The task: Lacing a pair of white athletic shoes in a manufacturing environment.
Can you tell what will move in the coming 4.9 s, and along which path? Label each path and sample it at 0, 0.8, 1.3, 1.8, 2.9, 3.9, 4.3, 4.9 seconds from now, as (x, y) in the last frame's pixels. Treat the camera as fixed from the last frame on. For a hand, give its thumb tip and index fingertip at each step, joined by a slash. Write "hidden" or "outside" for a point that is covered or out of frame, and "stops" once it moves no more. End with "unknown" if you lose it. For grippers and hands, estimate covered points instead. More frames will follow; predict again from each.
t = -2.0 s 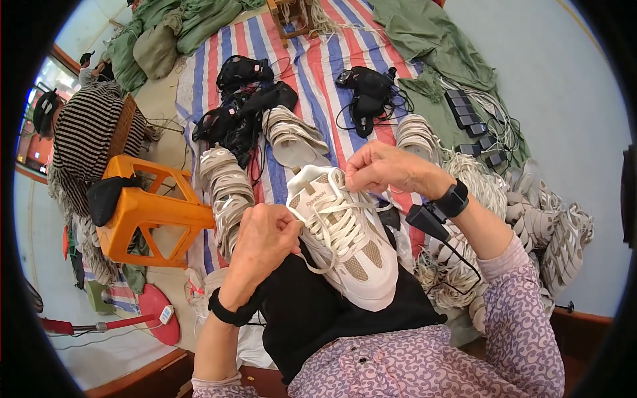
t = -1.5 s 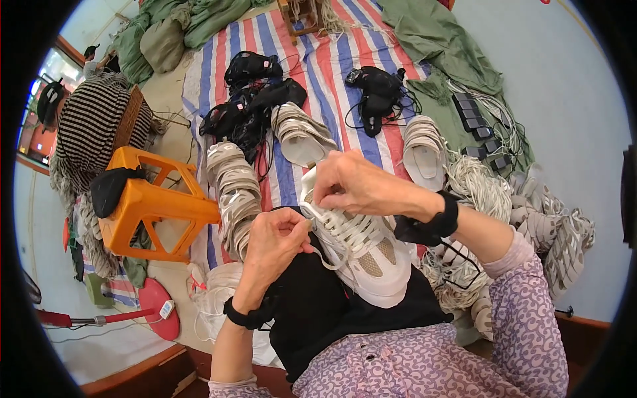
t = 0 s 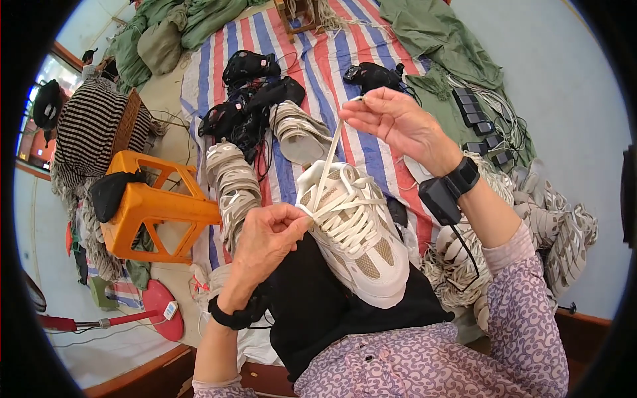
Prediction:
white shoelace: (340, 212) (344, 216) (341, 225) (333, 213) (336, 212) (338, 211) (334, 204) (339, 215)
left hand: (307, 217)/(306, 218) (336, 188)/(335, 181) (336, 192)/(332, 192) (283, 182)/(283, 182) (311, 263)/(317, 249) (324, 227)/(323, 223) (340, 230)/(339, 224) (315, 219)/(312, 211)
right hand: (368, 92)/(362, 98) (358, 189)/(359, 191) (352, 211)/(350, 200) (344, 198)/(342, 193) (372, 208)/(359, 197) (358, 218)/(361, 210) (359, 217)/(361, 211) (368, 197)/(353, 185)

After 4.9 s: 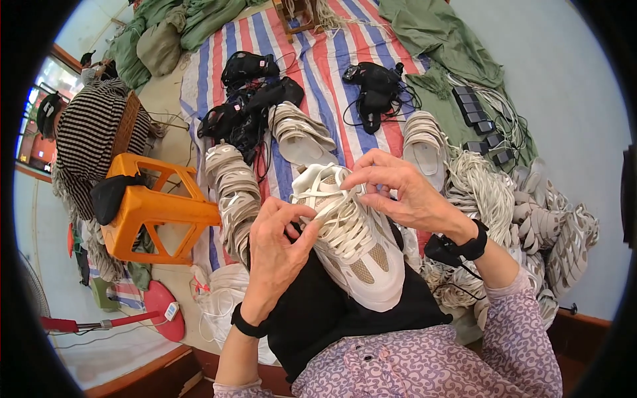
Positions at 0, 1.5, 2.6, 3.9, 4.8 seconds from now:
left hand: (311, 223)/(308, 215) (291, 191)/(305, 176) (286, 201)/(290, 200) (304, 192)/(309, 195) (296, 178)/(295, 190)
right hand: (365, 201)/(349, 189) (365, 178)/(352, 176) (319, 177)/(306, 175) (389, 229)/(380, 205) (389, 236)/(382, 207)

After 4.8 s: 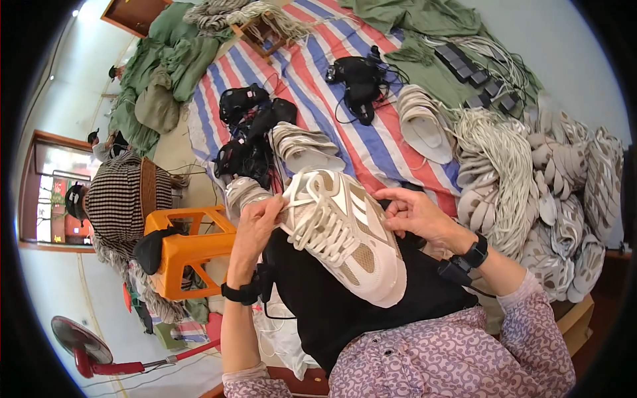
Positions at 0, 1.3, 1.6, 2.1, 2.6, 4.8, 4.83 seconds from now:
white and beige shoe upper: (343, 235) (349, 226) (328, 241) (309, 311) (346, 255) hidden hidden
white and beige shoe upper: hidden hidden hidden (348, 213) (453, 131) (359, 239) (360, 239)
white shoelace: (318, 223) (326, 217) (314, 258) (303, 339) (343, 261) hidden hidden
left hand: (282, 197)/(289, 206) (307, 193)/(317, 187) (276, 219)/(276, 191) (264, 301)/(262, 271) (313, 212)/(324, 200) (326, 228)/(321, 195) (325, 228)/(322, 195)
right hand: (384, 226)/(374, 199) (382, 197)/(376, 189) (334, 176)/(328, 170) (330, 152)/(324, 145) (426, 92)/(402, 76) (346, 170)/(339, 177) (347, 169)/(339, 176)

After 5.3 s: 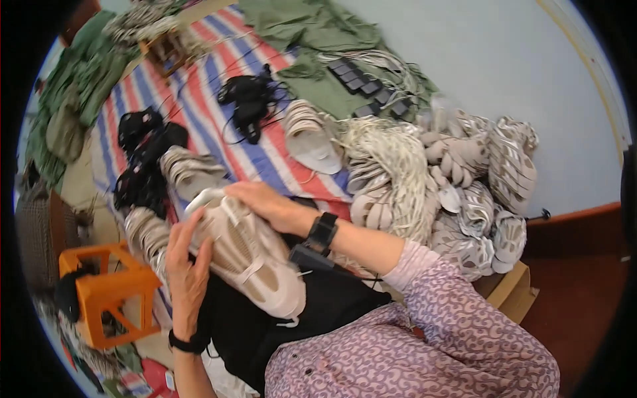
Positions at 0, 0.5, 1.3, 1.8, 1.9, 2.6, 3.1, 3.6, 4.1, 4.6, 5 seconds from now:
white shoelace: hidden hidden (293, 233) (218, 300) (207, 294) (267, 263) (268, 269) (203, 343) (225, 343) (257, 263) (276, 248)
left hand: (206, 243)/(200, 212) (162, 275)/(161, 259) (279, 331)/(271, 288) (153, 341)/(162, 345) (143, 342)/(149, 344) (176, 360)/(175, 359) (173, 331)/(177, 329) (269, 319)/(262, 318) (270, 321)/(271, 321) (140, 342)/(164, 359) (133, 351)/(145, 354)
right hand: (230, 195)/(221, 195) (383, 177)/(385, 170) (326, 281)/(314, 284) (317, 253)/(307, 256) (336, 204)/(326, 207) (436, 97)/(427, 80) (447, 102)/(440, 81) (280, 292)/(267, 289) (287, 265)/(294, 270) (401, 151)/(404, 156) (425, 145)/(430, 148)

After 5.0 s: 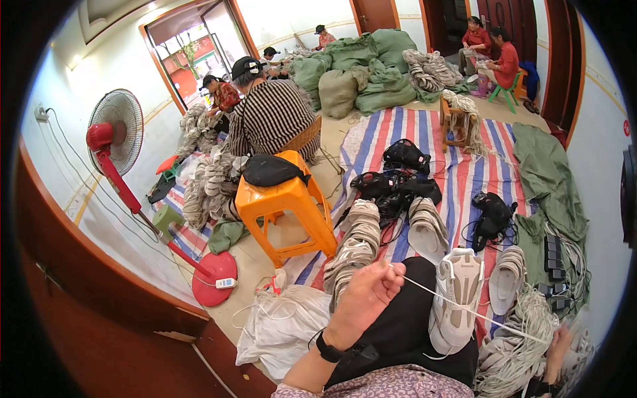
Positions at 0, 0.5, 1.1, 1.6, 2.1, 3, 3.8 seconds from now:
white shoelace: (473, 311) (442, 325) (456, 308) (455, 307) (458, 310) (457, 310) (449, 304)
left hand: (380, 265)/(389, 275) (417, 306)/(424, 306) (438, 306)/(440, 312) (440, 306)/(441, 312) (449, 308)/(451, 316) (449, 310)/(451, 318) (438, 302)/(442, 304)
right hand: (559, 331)/(559, 336) (494, 310)/(490, 315) (471, 307)/(470, 309) (469, 306)/(472, 306) (469, 307)/(472, 309) (472, 305)/(472, 304) (463, 310)/(463, 299)

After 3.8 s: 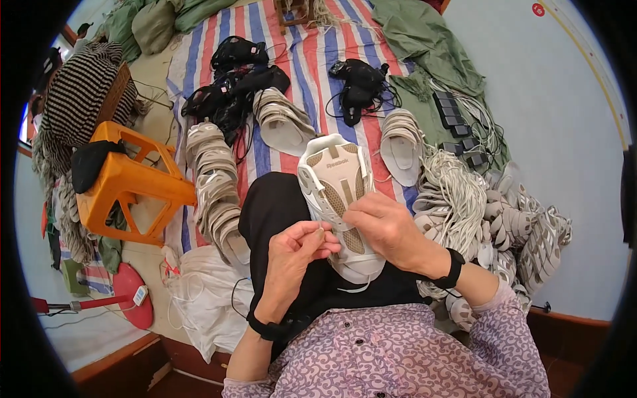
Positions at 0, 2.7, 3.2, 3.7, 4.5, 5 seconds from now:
white shoelace: (336, 226) hidden (233, 203) (380, 226) (342, 214) (346, 218)
right hand: (360, 227)/(352, 216) (334, 213)/(334, 207) (335, 226)/(323, 219) (503, 158)/(491, 133) (441, 197)/(438, 193) (417, 185)/(411, 183)

